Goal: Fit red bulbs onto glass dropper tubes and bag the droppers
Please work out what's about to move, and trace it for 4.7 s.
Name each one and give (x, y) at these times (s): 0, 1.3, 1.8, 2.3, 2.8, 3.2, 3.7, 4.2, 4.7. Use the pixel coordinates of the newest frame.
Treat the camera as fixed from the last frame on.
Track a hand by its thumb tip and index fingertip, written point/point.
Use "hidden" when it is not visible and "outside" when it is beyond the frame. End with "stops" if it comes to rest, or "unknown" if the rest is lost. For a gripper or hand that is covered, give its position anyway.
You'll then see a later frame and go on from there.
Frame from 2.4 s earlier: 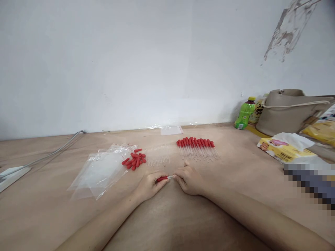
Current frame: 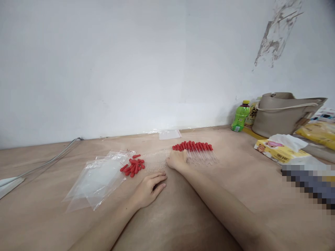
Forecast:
red rubber bulb: hidden (161, 179) (161, 178) (163, 184) (163, 183) (162, 184) (162, 184) (177, 145) (176, 147)
glass dropper tube: hidden (176, 176) (173, 178) (174, 182) (174, 180) (173, 182) (173, 183) (181, 153) (179, 154)
left hand: (165, 184)/(170, 178) (166, 182)/(167, 179) (164, 179)/(166, 180) (167, 185)/(169, 187) (166, 184)/(167, 183) (166, 186)/(168, 184) (166, 185)/(167, 184) (164, 183)/(166, 178) (164, 184)/(167, 184)
right hand: (169, 157)/(172, 159) (182, 179)/(178, 178) (180, 181)/(175, 181) (181, 180)/(177, 182) (180, 179)/(179, 182) (177, 181)/(176, 185) (176, 183)/(177, 187) (181, 150)/(184, 156) (178, 152)/(181, 157)

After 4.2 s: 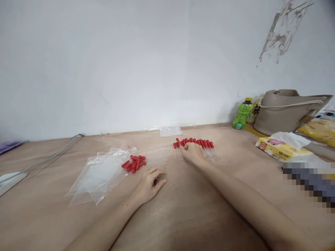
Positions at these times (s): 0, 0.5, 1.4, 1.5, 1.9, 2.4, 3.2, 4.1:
red rubber bulb: hidden hidden hidden hidden hidden hidden (158, 166) (163, 174)
glass dropper tube: hidden hidden hidden hidden (173, 152) (185, 159) (183, 162) (175, 173)
pile of red rubber bulbs: (135, 163) (135, 163) (141, 159) (142, 158) (146, 157) (148, 157) (144, 159) (144, 159)
left hand: (165, 179)/(168, 174) (166, 180)/(169, 180) (150, 158)/(148, 156) (151, 157)/(149, 155) (154, 157)/(153, 154) (153, 154)/(153, 153) (161, 166)/(162, 165) (167, 175)/(171, 174)
right hand: (183, 147)/(185, 153) (179, 149)/(182, 154) (171, 153)/(173, 154) (172, 154)/(173, 155) (176, 150)/(178, 153) (191, 163)/(187, 159) (188, 166)/(186, 166) (180, 175)/(176, 175)

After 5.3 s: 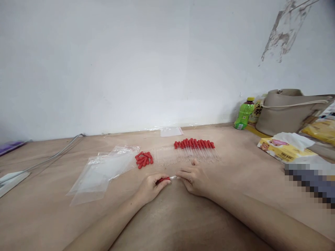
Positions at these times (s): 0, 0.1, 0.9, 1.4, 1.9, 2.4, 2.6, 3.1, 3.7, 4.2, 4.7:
red rubber bulb: (164, 179) (164, 179) (165, 179) (164, 178) (182, 140) hidden hidden hidden hidden hidden hidden
glass dropper tube: (176, 177) (176, 177) (176, 177) (175, 178) (185, 148) hidden hidden hidden hidden hidden hidden
red rubber bulb: hidden hidden hidden hidden hidden hidden hidden hidden (133, 152) (155, 164) (163, 172)
glass dropper tube: hidden hidden hidden hidden hidden hidden hidden (175, 150) (182, 163) (182, 165) (175, 173)
left hand: (169, 180)/(171, 180) (170, 181)/(171, 180) (169, 181)/(170, 180) (168, 180)/(170, 177) (165, 178)/(166, 175) (166, 178)/(167, 175) (166, 179)/(167, 176) (167, 178)/(168, 175) (140, 153)/(140, 155) (153, 163)/(154, 166) (165, 174)/(168, 174)
right hand: (181, 175)/(178, 178) (180, 176)/(178, 180) (180, 175)/(180, 180) (178, 178)/(181, 181) (185, 148)/(187, 154) (177, 152)/(179, 154) (176, 153)/(177, 153) (177, 150)/(179, 152) (188, 168)/(182, 164) (188, 169)/(184, 169) (182, 175)/(180, 176)

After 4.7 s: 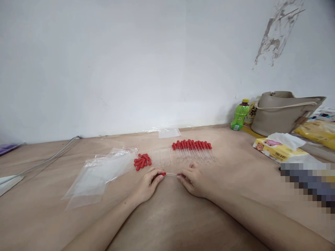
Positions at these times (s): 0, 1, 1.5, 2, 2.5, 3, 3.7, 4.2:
red rubber bulb: (161, 174) (164, 183) (162, 178) (163, 180) (163, 180) (175, 156) (174, 147) (171, 148)
glass dropper tube: (173, 175) (174, 181) (174, 176) (174, 178) (174, 179) (182, 162) (178, 154) (172, 156)
left hand: (163, 175)/(166, 176) (166, 184)/(168, 186) (166, 182)/(167, 177) (166, 182)/(169, 181) (166, 183)/(169, 181) (163, 180)/(164, 174) (162, 181)/(165, 178) (162, 181)/(165, 178)
right hand: (180, 177)/(177, 177) (180, 179)/(177, 182) (181, 176)/(179, 176) (178, 177)/(177, 180) (176, 178)/(180, 184) (183, 163)/(187, 171) (176, 150)/(180, 154) (173, 155)/(174, 155)

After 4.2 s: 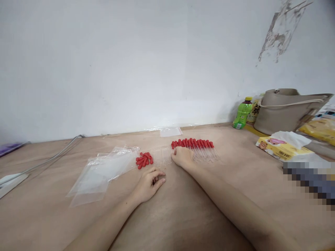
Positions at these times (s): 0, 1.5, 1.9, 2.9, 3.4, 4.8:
red rubber bulb: hidden (142, 152) (144, 153) (162, 173) (164, 179) (163, 182)
glass dropper tube: hidden (184, 167) (184, 168) (173, 173) (174, 178) (174, 181)
left hand: (164, 179)/(167, 177) (149, 153)/(144, 154) (148, 152)/(146, 148) (164, 175)/(166, 173) (166, 179)/(168, 182) (168, 183)/(169, 184)
right hand: (174, 153)/(176, 154) (192, 172)/(184, 168) (191, 172)/(186, 171) (180, 176)/(178, 177) (181, 178)/(178, 180) (177, 179)/(178, 184)

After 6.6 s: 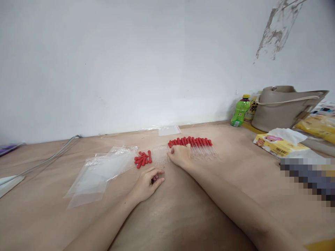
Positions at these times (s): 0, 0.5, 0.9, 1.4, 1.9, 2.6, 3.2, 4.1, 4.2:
red rubber bulb: hidden hidden hidden (148, 149) (160, 168) (163, 172) (165, 177) stops
glass dropper tube: hidden hidden (177, 164) (176, 170) (178, 165) (175, 171) (176, 176) (176, 178) (176, 179)
left hand: (163, 178)/(166, 174) (164, 179)/(166, 176) (144, 153)/(143, 154) (149, 148)/(147, 150) (163, 172)/(160, 172) (166, 175)/(167, 172) (170, 179)/(171, 179) (169, 182)/(172, 180) (169, 182)/(172, 180)
right hand: (170, 151)/(173, 154) (171, 152)/(172, 153) (186, 169)/(182, 167) (185, 171)/(181, 171) (187, 168)/(179, 164) (180, 173)/(177, 173) (182, 174)/(178, 175) (181, 177)/(183, 182) (181, 177)/(184, 183)

